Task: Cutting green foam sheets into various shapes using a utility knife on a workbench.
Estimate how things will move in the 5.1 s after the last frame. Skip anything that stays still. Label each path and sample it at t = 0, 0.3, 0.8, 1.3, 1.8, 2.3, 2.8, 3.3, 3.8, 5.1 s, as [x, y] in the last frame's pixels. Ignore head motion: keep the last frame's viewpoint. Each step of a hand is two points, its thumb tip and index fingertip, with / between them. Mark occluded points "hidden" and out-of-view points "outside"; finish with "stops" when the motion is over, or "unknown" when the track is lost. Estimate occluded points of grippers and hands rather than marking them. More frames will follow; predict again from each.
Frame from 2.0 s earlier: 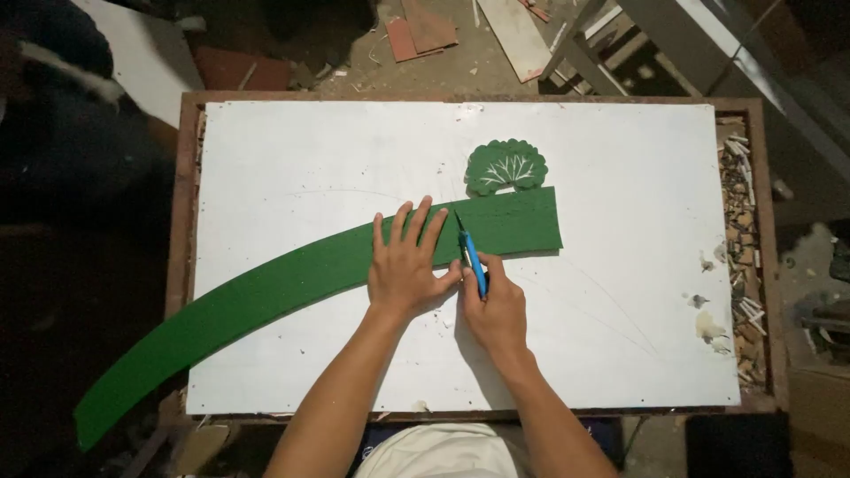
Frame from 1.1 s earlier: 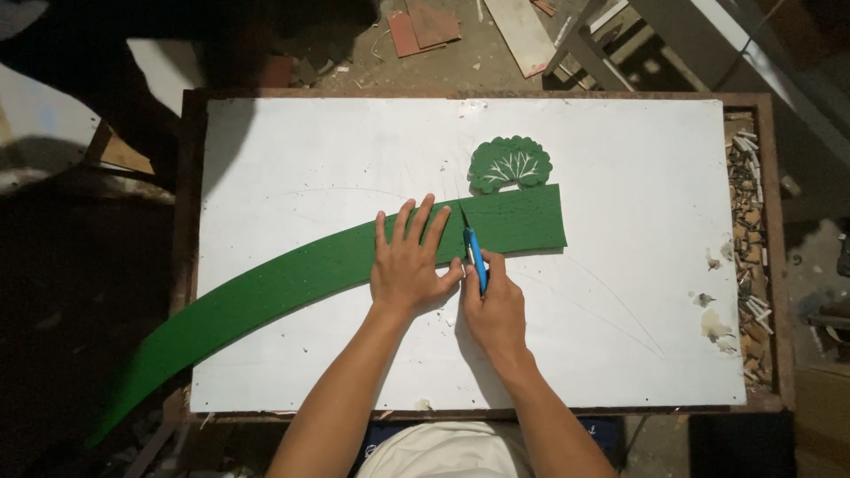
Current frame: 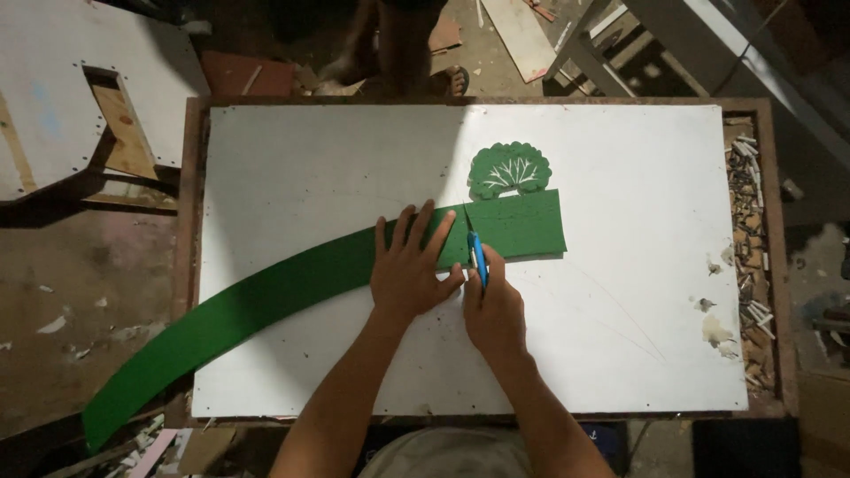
blue utility knife: [478, 258] [477, 259] [475, 257] [474, 256] [480, 253] [479, 253] [480, 253] [482, 252] [478, 246] [481, 284]
right hand: [470, 274]/[478, 249] [474, 275]/[479, 251] [471, 277]/[477, 254] [470, 277]/[476, 253] [475, 275]/[481, 252] [476, 275]/[481, 252] [477, 275]/[483, 250] [478, 275]/[483, 252] [478, 274]/[482, 236] [488, 315]/[491, 274]

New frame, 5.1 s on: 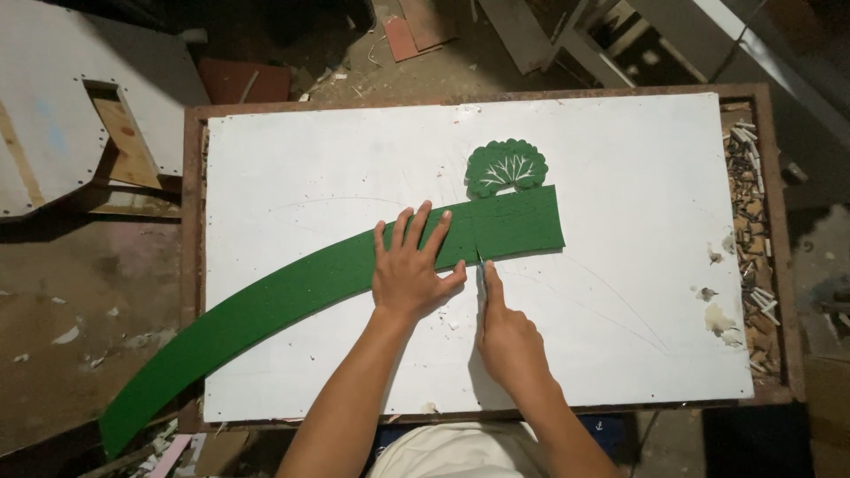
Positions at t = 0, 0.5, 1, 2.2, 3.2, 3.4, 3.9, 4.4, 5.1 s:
blue utility knife: [482, 281] [522, 328] [603, 211] [663, 211] [535, 139] [531, 140] [559, 146] [551, 173] [472, 240]
long curved green foam strip: [319, 280] [318, 281] [319, 279] [308, 295] [332, 271] stops
green foam rectangle: hidden hidden [528, 233] [617, 220] stops
left hand: [463, 263]/[450, 215] [463, 264]/[448, 210] [467, 269]/[456, 221] [460, 281]/[443, 219] [458, 261]/[452, 206] [454, 259]/[446, 205] [458, 260]/[446, 207] [461, 255]/[447, 208] [461, 254]/[449, 206]
right hand: [490, 312]/[491, 271] [511, 350]/[525, 310] [551, 228]/[567, 227] [630, 220]/[645, 225] [520, 172]/[542, 157] [519, 172]/[537, 161] [536, 172]/[552, 162] [532, 203]/[541, 191] [475, 274]/[476, 231]

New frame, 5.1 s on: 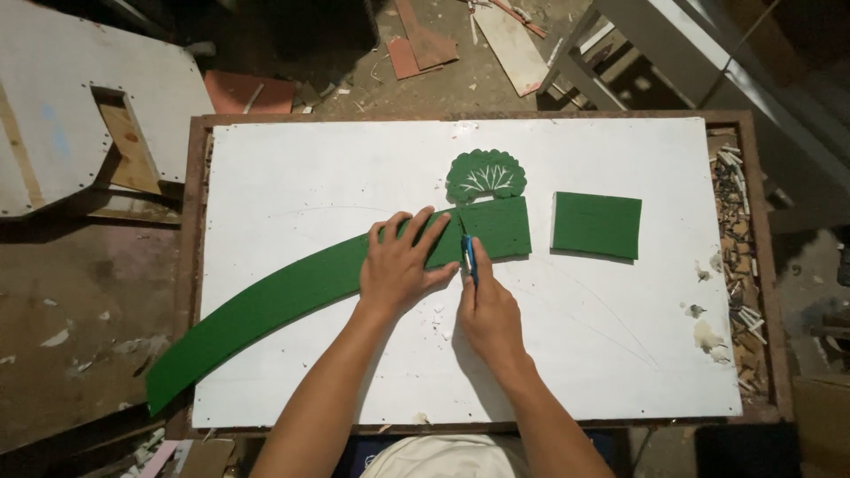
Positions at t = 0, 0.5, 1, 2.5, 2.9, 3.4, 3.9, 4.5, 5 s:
blue utility knife: [467, 251] [464, 252] [463, 250] [473, 300] [544, 260] [589, 236] [696, 216] [573, 151] [520, 144]
long curved green foam strip: [324, 276] [324, 277] [324, 276] [329, 275] [327, 277] [305, 291] [351, 281] [345, 277] [353, 254]
green foam rectangle: hidden hidden hidden hidden [493, 228] [530, 238] [627, 203] stops
left hand: [457, 265]/[445, 218] [454, 266]/[446, 217] [454, 263]/[444, 217] [445, 262]/[438, 222] [450, 265]/[438, 219] [455, 287]/[450, 234] [509, 269]/[501, 219] [424, 282]/[415, 236] [430, 263]/[429, 220]
right hand: [469, 285]/[472, 242] [468, 282]/[468, 242] [468, 283]/[468, 242] [483, 348]/[481, 290] [527, 276]/[538, 279] [551, 248]/[564, 245] [651, 219]/[669, 217] [544, 176]/[564, 162] [502, 180]/[519, 166]

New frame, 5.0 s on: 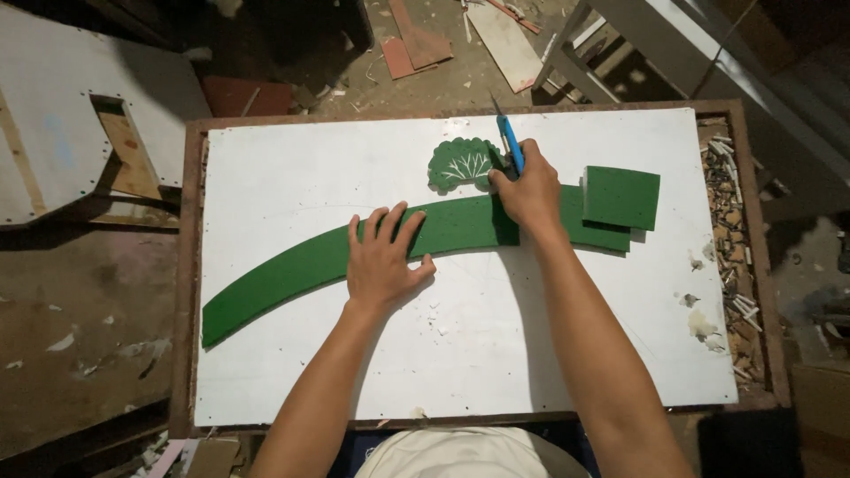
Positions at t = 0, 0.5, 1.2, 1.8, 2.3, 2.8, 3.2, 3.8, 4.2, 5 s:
blue utility knife: [510, 139] [514, 142] [475, 241] [453, 242] [449, 240] [444, 241] [447, 240] [444, 241] [443, 238] [443, 246]
right hand: [493, 175]/[510, 161] [498, 180]/[514, 161] [477, 271]/[482, 240] [458, 280]/[459, 237] [455, 280]/[457, 237] [450, 279]/[451, 237] [452, 280]/[453, 237] [449, 278]/[451, 237] [446, 279]/[448, 237] [450, 288]/[449, 241]

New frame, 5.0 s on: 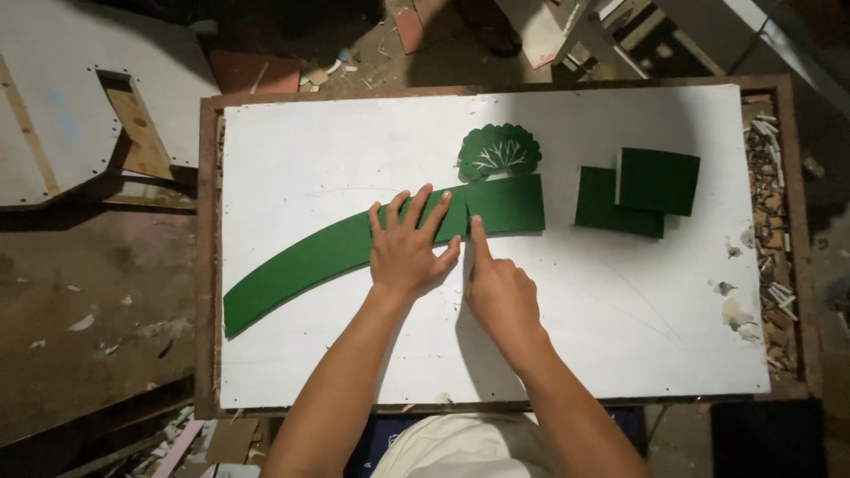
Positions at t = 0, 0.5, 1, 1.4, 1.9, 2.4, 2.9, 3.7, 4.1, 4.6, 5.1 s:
blue utility knife: [470, 231] [491, 291] [524, 208] [528, 218] [685, 197] [617, 193] [515, 131] [558, 134] [493, 237] [472, 231] [471, 230]
long curved green foam strip: [373, 236] [339, 254] [336, 250] [337, 249] [343, 254] [412, 239] [406, 235] stops
green foam rectangle: hidden [508, 208] [508, 207] [509, 231] [644, 199] [663, 199] stops
left hand: [455, 238]/[449, 197] [453, 234]/[441, 190] [453, 240]/[445, 197] [451, 240]/[442, 198] [459, 245]/[447, 201] [509, 249]/[496, 188] [470, 245]/[459, 195] [469, 238]/[459, 190] [464, 240]/[458, 192] stops
right hand: [478, 274]/[476, 225] [501, 340]/[501, 282] [515, 245]/[540, 219] [522, 265]/[539, 229] [639, 234]/[690, 213] [587, 221]/[612, 208] [512, 167]/[526, 140] [545, 171]/[556, 158] [492, 266]/[496, 228] [478, 270]/[479, 225] [475, 271]/[475, 226]

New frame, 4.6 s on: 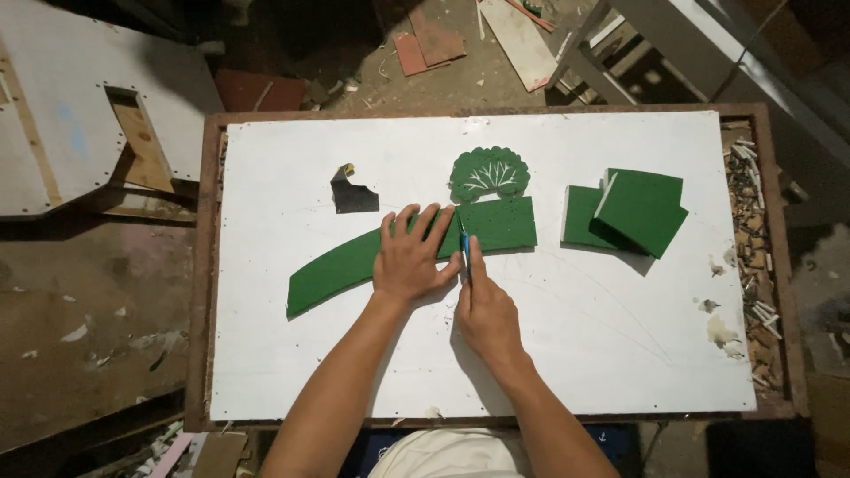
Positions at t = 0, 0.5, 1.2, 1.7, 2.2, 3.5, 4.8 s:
blue utility knife: [465, 247] [465, 246] [462, 240] [473, 283] [518, 234] [542, 229] [548, 219]
long curved green foam strip: [405, 246] [405, 246] [407, 245] [407, 246] [370, 257] [405, 268] [444, 231]
green foam rectangle: hidden hidden hidden [501, 225] [497, 226] [620, 198] [620, 198]
left hand: [455, 255]/[452, 208] [454, 255]/[451, 209] [448, 257]/[446, 213] [450, 255]/[447, 213] [453, 259]/[449, 216] [480, 279]/[482, 241] [459, 254]/[441, 222]
right hand: [471, 285]/[472, 242] [467, 286]/[468, 242] [463, 275]/[467, 237] [476, 327]/[481, 281] [518, 261]/[526, 236] [510, 252]/[532, 246] [527, 244]/[539, 236]

